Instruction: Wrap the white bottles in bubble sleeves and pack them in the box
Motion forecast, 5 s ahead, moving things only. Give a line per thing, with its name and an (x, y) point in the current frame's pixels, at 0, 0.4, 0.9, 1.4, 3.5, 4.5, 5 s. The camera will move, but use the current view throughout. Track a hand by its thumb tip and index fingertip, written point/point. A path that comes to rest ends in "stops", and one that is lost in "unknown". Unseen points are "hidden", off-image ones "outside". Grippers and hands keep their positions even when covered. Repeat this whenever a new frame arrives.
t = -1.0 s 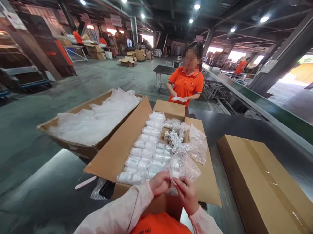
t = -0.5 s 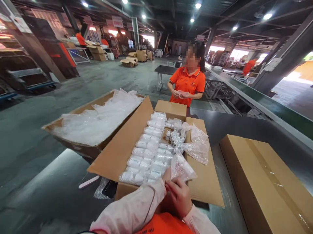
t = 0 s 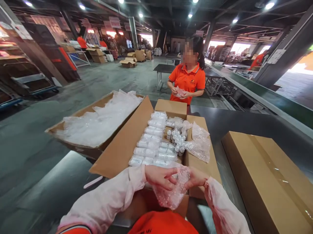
white bottle: (175, 197) (177, 178) (174, 192) (167, 186) hidden hidden hidden
clear bubble sleeve: (172, 187) (179, 163) (174, 190) (172, 178) hidden hidden hidden
clear bubble sleeve: (200, 148) (200, 148) (200, 148) (200, 148) (204, 157) (198, 165) (187, 182)
right hand: (185, 190)/(179, 176) (184, 175)/(183, 173) (181, 187)/(178, 181) (174, 196)/(172, 179) (199, 157)/(196, 159) (188, 178)/(183, 173) (176, 201)/(174, 183)

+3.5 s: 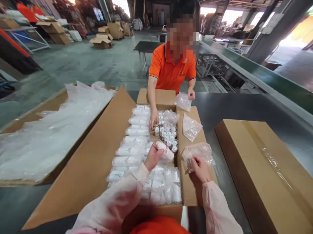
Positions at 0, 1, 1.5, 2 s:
clear bubble sleeve: (198, 157) (190, 182) (175, 214) (178, 210)
right hand: (191, 158)/(188, 159) (177, 202)/(172, 190) outside/(159, 213) (194, 227)/(193, 218)

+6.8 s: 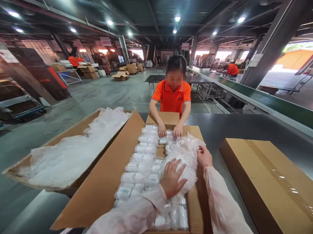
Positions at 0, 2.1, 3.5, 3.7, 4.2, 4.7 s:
white bottle: hidden (168, 181) hidden hidden (167, 214) (160, 216)
clear bubble sleeve: hidden (177, 174) outside outside (168, 198) (160, 213)
left hand: (184, 178)/(184, 164) (174, 177)/(177, 172) unknown
right hand: (197, 150)/(198, 147) (176, 167)/(174, 166) outside/(159, 196) outside (169, 229)/(170, 216) (168, 213)/(167, 214)

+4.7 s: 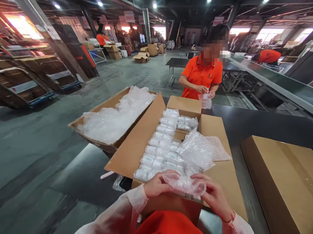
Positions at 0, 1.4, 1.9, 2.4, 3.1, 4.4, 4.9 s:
clear bubble sleeve: hidden hidden hidden hidden (198, 165) (167, 161) (170, 168)
left hand: (177, 194)/(179, 183) (188, 137)/(186, 135) (187, 131)/(186, 131) unknown
right hand: (194, 186)/(191, 187) (192, 164)/(191, 159) (203, 164)/(197, 165) (199, 165)/(198, 170) (201, 171)/(198, 171) (162, 185)/(155, 179) (155, 193)/(147, 195)

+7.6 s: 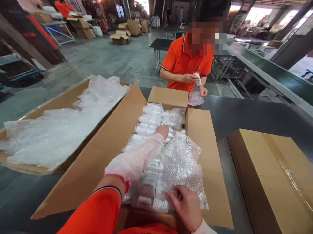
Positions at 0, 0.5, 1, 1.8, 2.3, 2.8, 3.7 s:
white bottle: hidden hidden (166, 125) (179, 209) (195, 200) outside (166, 213)
clear bubble sleeve: (187, 185) (187, 185) (185, 185) (189, 208) (188, 209) outside (163, 209)
left hand: (169, 133)/(168, 129) (182, 132)/(181, 130) (164, 121)/(163, 114) (183, 217)/(184, 213) (185, 192)/(185, 194) unknown

